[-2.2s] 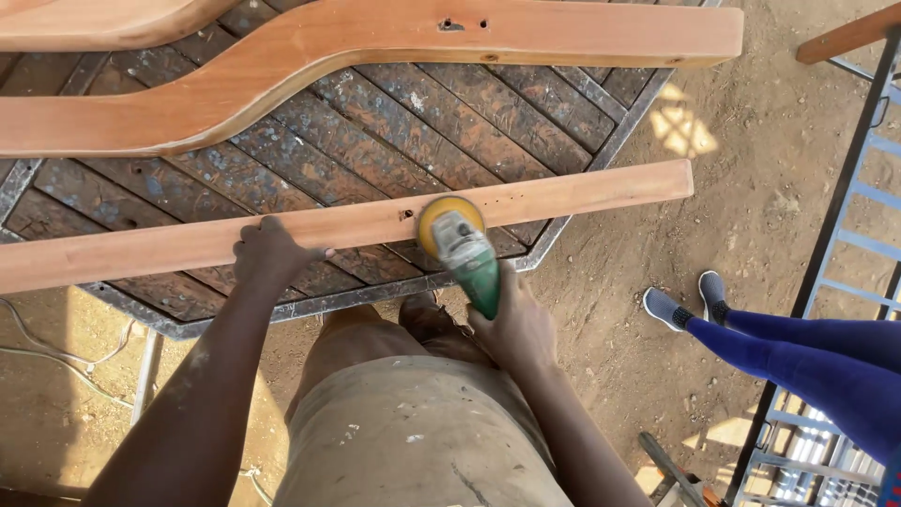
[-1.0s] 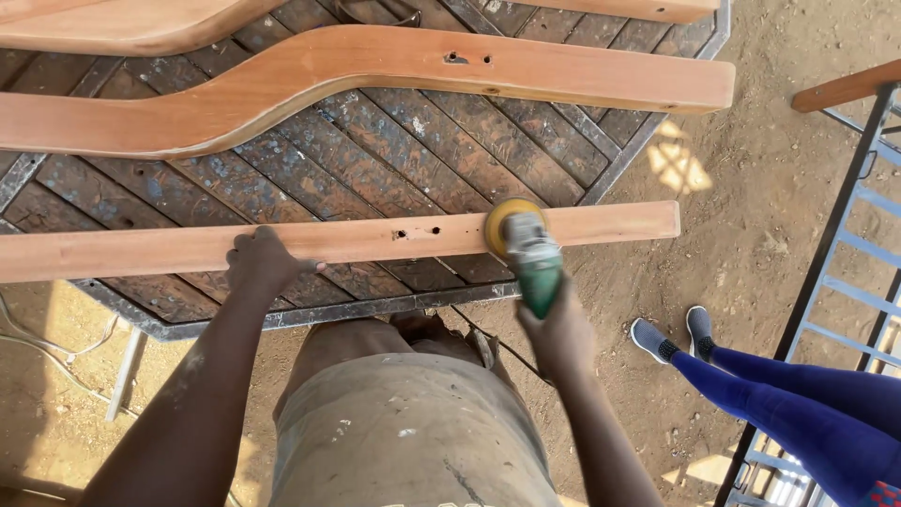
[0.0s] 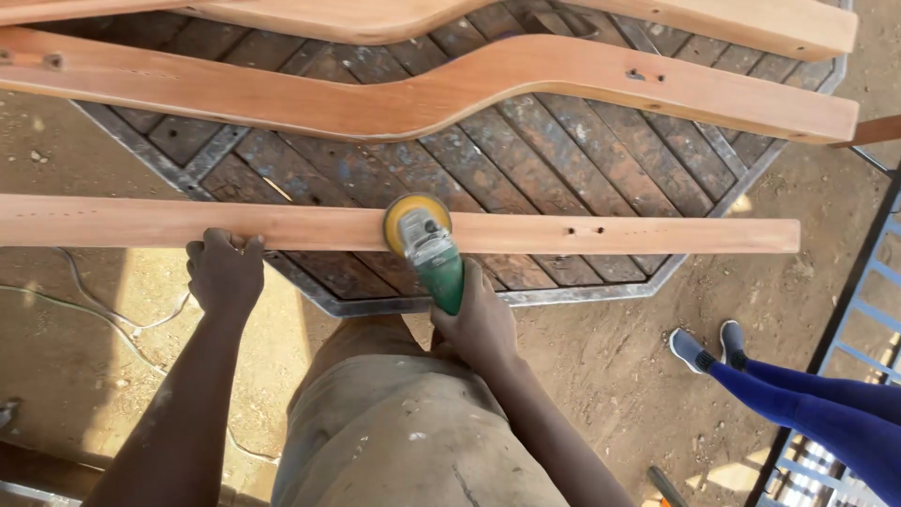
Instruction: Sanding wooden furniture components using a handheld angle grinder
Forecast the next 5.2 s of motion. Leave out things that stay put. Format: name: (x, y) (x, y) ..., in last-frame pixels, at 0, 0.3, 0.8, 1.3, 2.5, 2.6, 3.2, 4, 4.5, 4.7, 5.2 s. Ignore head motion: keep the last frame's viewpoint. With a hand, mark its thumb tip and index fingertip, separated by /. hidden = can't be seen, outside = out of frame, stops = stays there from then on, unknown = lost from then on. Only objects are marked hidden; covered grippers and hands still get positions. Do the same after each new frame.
green angle grinder with yellow sanding disc: (436, 266) (518, 278) (471, 268) (530, 274) (366, 292) (383, 300) (159, 253) (79, 271) (336, 297) (185, 288) (269, 315)
straight wooden beam with drilled holes: (345, 228) (279, 219) (284, 226) (292, 246) outside outside (139, 227) (191, 220) (221, 224) (224, 225) (232, 230)
left hand: (259, 240)/(237, 247) (234, 229)/(196, 231) (238, 230)/(194, 227) (195, 273)/(179, 232) outside outside outside outside/(50, 219) outside/(78, 217) outside/(94, 219) outside/(97, 216)
right hand: (430, 309)/(462, 263) (487, 313)/(534, 295) (436, 303)/(484, 279) (497, 307)/(542, 288) (328, 310)/(384, 317) (347, 306)/(398, 327) (128, 306)/(206, 269) (58, 323)/(125, 270) (296, 315)/(351, 319) (138, 328)/(216, 305) (229, 334)/(291, 333)

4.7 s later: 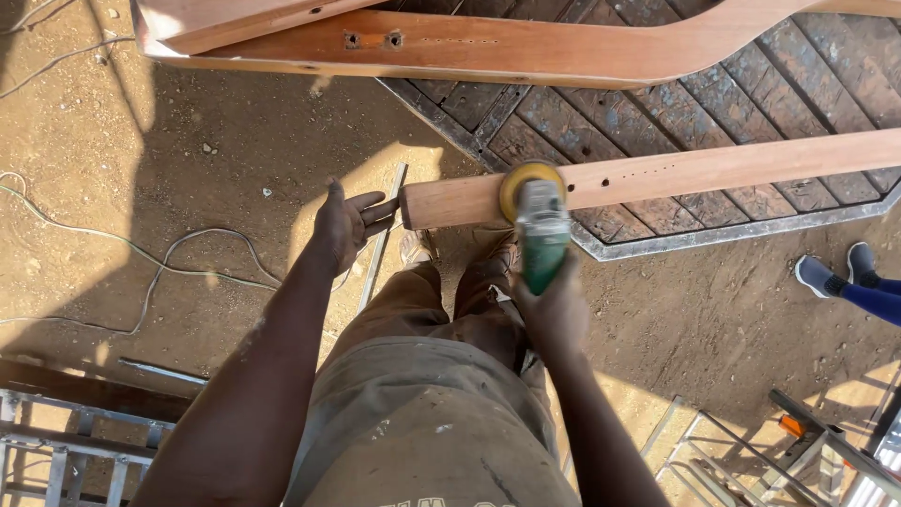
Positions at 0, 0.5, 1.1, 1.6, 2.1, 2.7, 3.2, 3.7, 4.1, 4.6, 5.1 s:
green angle grinder with yellow sanding disc: (542, 242) (615, 259) (449, 238) (687, 284) (685, 308) (704, 301) (693, 304) (652, 234) (462, 227) (473, 244) (475, 255)
straight wooden beam with drilled holes: (690, 172) (694, 176) (690, 179) (729, 177) (788, 172) (803, 155) (807, 155) (753, 160) (676, 164) (645, 162) (648, 160)
left hand: (330, 178)/(384, 194) (323, 174)/(379, 192) (276, 226)/(321, 219) (421, 189)/(398, 188) (410, 213)/(410, 249) (418, 201)/(416, 230) (420, 195)/(411, 215) (363, 186)/(397, 194) (337, 190)/(404, 197) stops
right hand: (513, 279)/(566, 255) (583, 279)/(631, 273) (445, 285)/(480, 236) (645, 291)/(669, 308) (644, 310)/(663, 327) (662, 304)/(679, 322) (659, 313)/(685, 324) (612, 255)/(664, 249) (453, 270)/(492, 227) (454, 288)/(498, 252) (461, 299)/(504, 262)

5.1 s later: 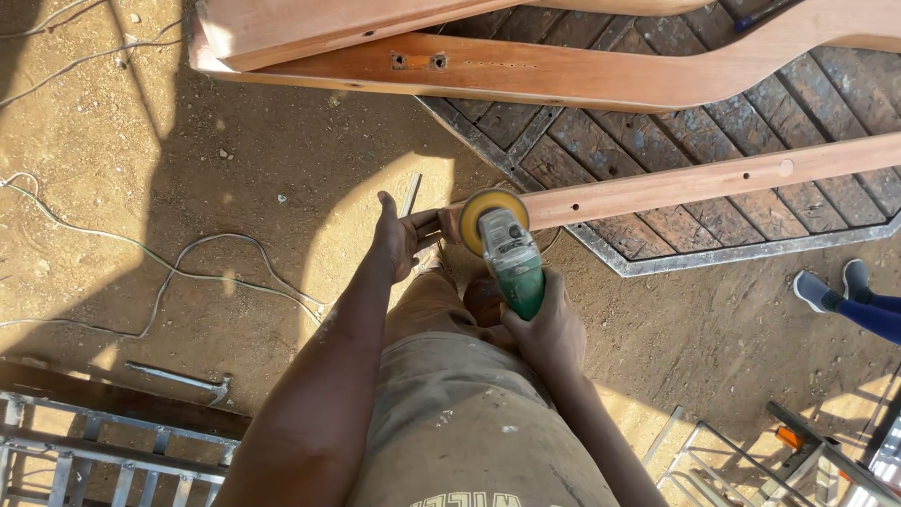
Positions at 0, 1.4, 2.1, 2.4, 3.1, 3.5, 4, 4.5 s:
green angle grinder with yellow sanding disc: (515, 268) (695, 236) (582, 220) (748, 209) (724, 207) (888, 187) (732, 220) (892, 219)
straight wooden beam with drilled holes: (697, 182) (652, 184) (739, 175) (762, 186) outside outside outside outside
left hand: (375, 193)/(443, 210) (367, 211)/(360, 215) (363, 205)/(353, 212) (363, 211)/(314, 222) (597, 208)/(541, 207) (603, 206)/(543, 194) (586, 204)/(526, 190) (584, 205)/(526, 191)
right hand: (502, 310)/(543, 274) (658, 259)/(702, 251) (576, 267)/(605, 229) (715, 238)/(756, 227) (731, 247)/(747, 202) (851, 214)/(894, 206) (736, 265)/(755, 220) (853, 243)/(900, 235)

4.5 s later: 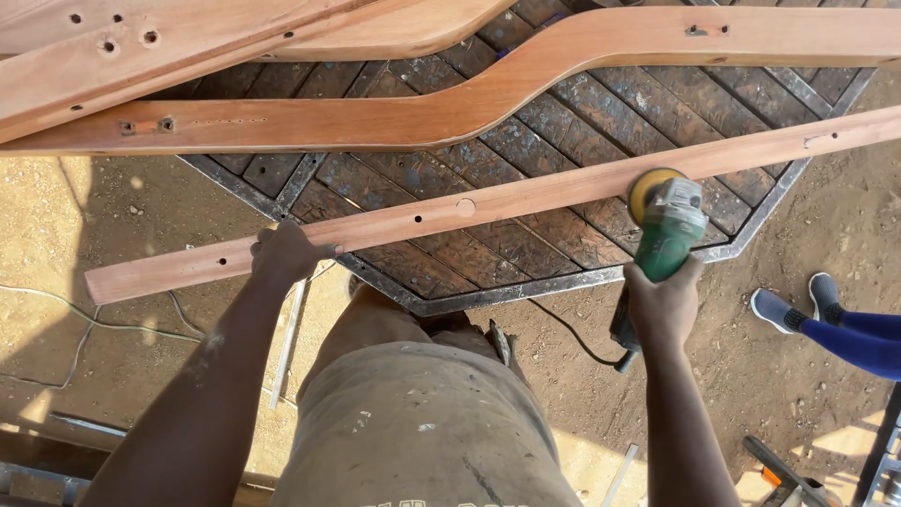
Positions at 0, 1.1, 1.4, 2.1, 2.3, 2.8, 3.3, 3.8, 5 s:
green angle grinder with yellow sanding disc: (664, 242) (748, 210) (777, 200) (825, 206) (827, 180) (724, 182) (837, 198) (779, 221) (801, 245)
straight wooden beam with drilled holes: (542, 193) (581, 185) (601, 179) (611, 179) (608, 179) (610, 181) (636, 174) (531, 214) (569, 210)
left hand: (343, 245)/(292, 234) (461, 216)/(407, 210) (497, 197)/(442, 196) (492, 202)/(436, 198) (490, 199)/(439, 196) (505, 202)/(456, 197) (613, 200)/(608, 162) (477, 243)/(473, 206) (576, 228)/(551, 189)
right hand: (628, 271)/(679, 260) (720, 238)/(766, 221) (747, 236)/(791, 215) (793, 234)/(841, 220) (789, 210)/(838, 198) (719, 227)/(749, 187) (801, 225)/(846, 212) (760, 258)/(802, 228) (775, 272)/(819, 253)

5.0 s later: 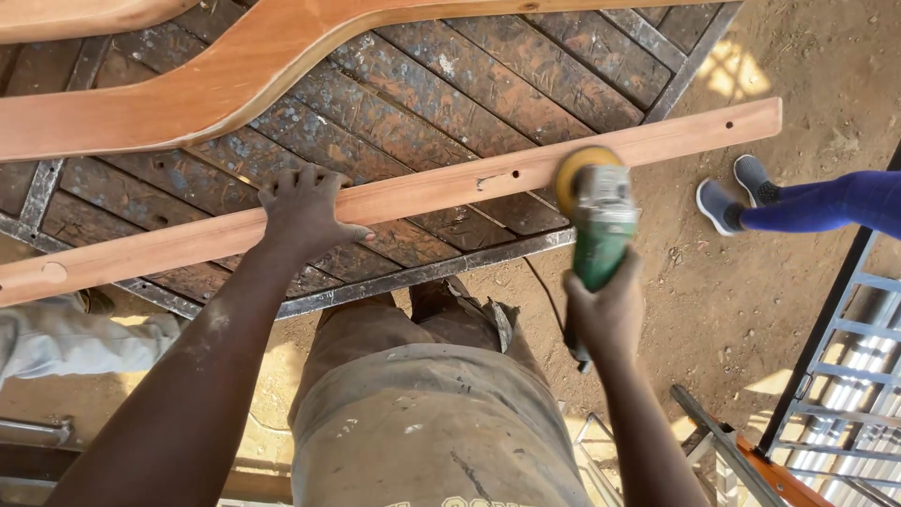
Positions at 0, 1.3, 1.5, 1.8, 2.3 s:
green angle grinder with yellow sanding disc: (601, 239) (778, 158) (726, 190) (800, 207) (647, 295)
left hand: (372, 226)/(346, 181) (374, 239)/(346, 183) (373, 241)/(345, 185) (361, 237)/(343, 184) (354, 234)/(344, 189)
right hand: (569, 273)/(624, 246) (744, 177)/(770, 180) (695, 215)/(719, 212) (762, 216)/(772, 221) (625, 311)/(633, 310)

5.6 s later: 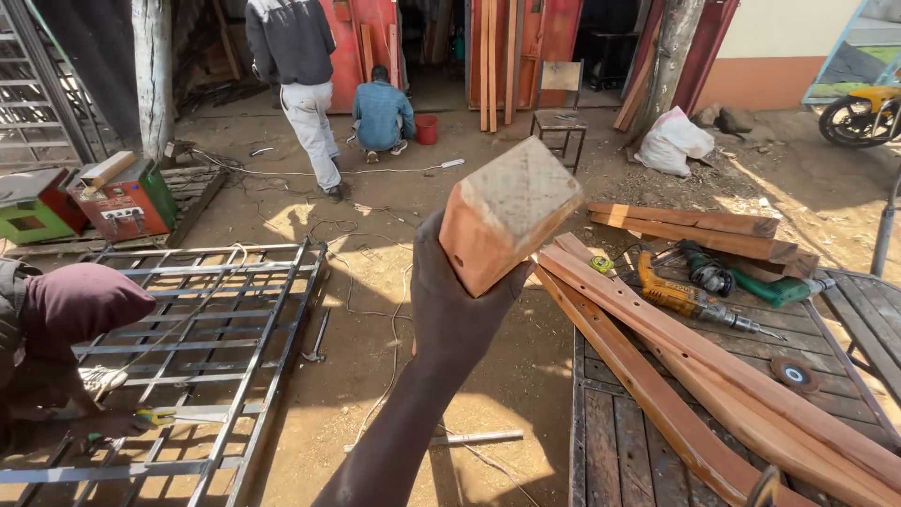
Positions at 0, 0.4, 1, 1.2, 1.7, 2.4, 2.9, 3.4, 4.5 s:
green angle grinder with yellow sanding disc: hidden (790, 457) (598, 360) (606, 364) (637, 362) (619, 364) (733, 397) (662, 387) (659, 388)
straight wooden beam with drilled holes: (510, 218) (521, 191) (469, 212) (468, 213) (508, 221) (500, 231) (363, 217) (258, 221) (430, 245)
left hand: (530, 270)/(454, 209) (535, 258)/(470, 217) (502, 270)/(454, 210) (506, 270)/(446, 218) (527, 284)/(477, 226) (532, 294)/(479, 234) (396, 253)/(356, 180) (324, 225)/(222, 218) (470, 298)/(401, 219)

